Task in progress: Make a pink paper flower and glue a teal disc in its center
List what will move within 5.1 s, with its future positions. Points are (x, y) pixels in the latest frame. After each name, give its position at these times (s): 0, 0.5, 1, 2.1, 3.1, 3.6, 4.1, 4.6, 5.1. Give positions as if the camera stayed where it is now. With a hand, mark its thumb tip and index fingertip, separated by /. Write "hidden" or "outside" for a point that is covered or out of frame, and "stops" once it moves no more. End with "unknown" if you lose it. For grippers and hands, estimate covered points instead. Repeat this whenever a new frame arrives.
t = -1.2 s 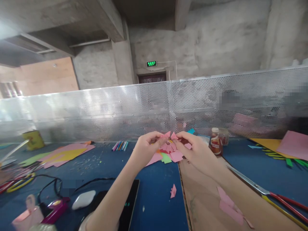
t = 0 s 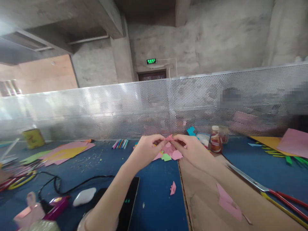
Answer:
pink paper flower ring: (169, 144) (168, 142) (167, 139) (165, 138) (90, 158) (59, 166) (69, 161) (111, 137) (145, 138)
yellow hot glue gun: hidden hidden hidden (72, 170) (72, 170) (72, 170) (78, 166) (106, 146) (156, 152)
left hand: (168, 141)/(170, 143) (165, 138)/(168, 142) (164, 136)/(167, 141) (163, 135)/(165, 138) unknown
right hand: (171, 139)/(171, 146) (171, 138)/(170, 144) (172, 136)/(169, 139) (171, 139)/(171, 140) (167, 155)/(161, 147) (168, 178)/(163, 172) (171, 182)/(164, 174) (140, 172)/(135, 176) (145, 141)/(139, 143)

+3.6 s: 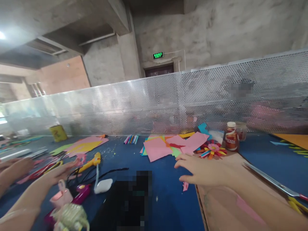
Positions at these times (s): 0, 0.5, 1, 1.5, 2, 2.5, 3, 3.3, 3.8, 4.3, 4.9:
pink paper flower ring: (81, 159) (88, 155) (124, 134) (156, 135) (166, 140) (172, 152) (154, 132) (152, 126) (166, 120) (167, 122) (167, 122)
yellow hot glue gun: (92, 162) (98, 160) (122, 143) (169, 150) (170, 171) (169, 175) (178, 145) (188, 111) (207, 95) (225, 98) (193, 119)
left hand: (87, 159)/(84, 162) (94, 151)/(84, 159) (125, 132)/(123, 134) (154, 131)/(156, 131) (166, 140)/(167, 142) (172, 148)/(170, 153) (155, 131)/(157, 134) (152, 126)/(151, 129) (163, 117)/(164, 121) (164, 120)/(164, 123) (165, 122)/(166, 122)
right hand: (182, 176)/(176, 170) (185, 180)/(178, 172) (153, 169)/(149, 172) (156, 138)/(150, 139) (144, 174)/(140, 180) (157, 170)/(155, 174) (165, 138)/(166, 142) (182, 124)/(181, 118) (205, 110)/(202, 111) (206, 115)/(209, 107) (185, 132)/(186, 133)

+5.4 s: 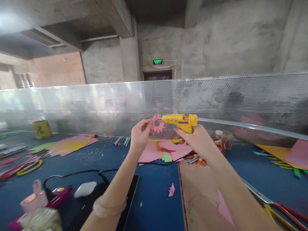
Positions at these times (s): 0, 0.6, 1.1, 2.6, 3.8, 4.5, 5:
pink paper flower ring: (157, 123) (159, 125) (158, 125) (155, 121) (156, 120) (128, 113) (136, 112)
yellow hot glue gun: (182, 121) (186, 122) (188, 122) (190, 123) hidden (147, 135) (115, 150)
left hand: (154, 122)/(156, 124) (155, 122)/(157, 122) (152, 123)/(157, 121) (151, 123)/(153, 120) (151, 122)/(153, 122) (121, 111)/(122, 111) (129, 111)/(131, 112)
right hand: (176, 130)/(177, 133) (179, 130)/(177, 130) (180, 131)/(179, 132) (182, 132)/(186, 136) (179, 129)/(185, 134) (151, 134)/(150, 139) unknown

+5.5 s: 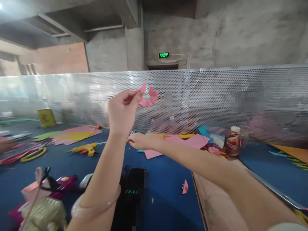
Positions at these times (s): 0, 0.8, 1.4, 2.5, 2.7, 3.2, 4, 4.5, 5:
pink paper flower ring: (148, 98) (168, 123) (172, 125) (174, 131) (174, 133) (178, 137) (180, 139) (186, 137) (194, 137)
small folded pink paper petal: (185, 187) (186, 192) (183, 190) (184, 187) (184, 189) (184, 188) (183, 188) (197, 131) (200, 132)
left hand: (143, 93)/(144, 96) (169, 116)/(168, 120) (174, 119)/(174, 123) (176, 124)/(176, 128) (177, 127)/(177, 131) (178, 130)/(178, 134) (179, 131)/(179, 135) (186, 129)/(184, 133) (190, 127)/(189, 130)
right hand: (133, 149)/(132, 148) (193, 191)/(189, 199) (186, 194)/(188, 195) (192, 191)/(186, 185) (193, 196)/(187, 184) (185, 188)/(195, 195) (185, 187)/(185, 190) (208, 132)/(207, 115) (213, 134)/(219, 113)

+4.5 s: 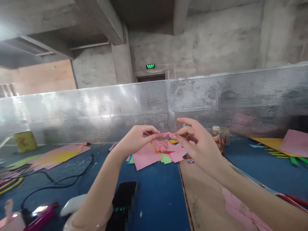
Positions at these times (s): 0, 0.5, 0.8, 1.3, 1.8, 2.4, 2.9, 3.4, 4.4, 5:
pink paper flower ring: (163, 142) (167, 141) (168, 144) (168, 144) (168, 145) (168, 144) (169, 144) (169, 145) stops
left hand: (162, 135)/(162, 138) (162, 133)/(163, 135) (164, 136)/(165, 138) (165, 136)/(167, 138) (167, 138)/(168, 139) (167, 137)/(170, 138) (169, 136)/(169, 140) (170, 136)/(170, 140) (167, 136)/(169, 138) (169, 138)/(172, 140)
right hand: (178, 136)/(177, 120) (180, 137)/(181, 118) (178, 137)/(180, 119) (177, 137)/(180, 118) (176, 139)/(180, 119) (177, 138)/(184, 119) (178, 137)/(187, 119) (179, 136)/(186, 121) (174, 139)/(173, 144) (176, 140)/(176, 146)

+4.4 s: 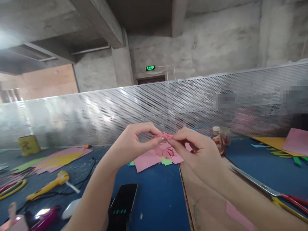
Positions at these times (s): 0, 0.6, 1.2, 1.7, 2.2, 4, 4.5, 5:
pink paper flower ring: (167, 146) (168, 148) (169, 150) (167, 153) (164, 138) hidden hidden (179, 163)
left hand: (164, 137)/(166, 140) (166, 140)/(169, 142) (167, 141)/(170, 141) (168, 141)/(166, 144) (163, 129)/(163, 130) unknown
right hand: (171, 140)/(170, 145) (172, 141)/(172, 147) (173, 143)/(173, 148) (171, 143)/(169, 149) (167, 142)/(166, 139) unknown

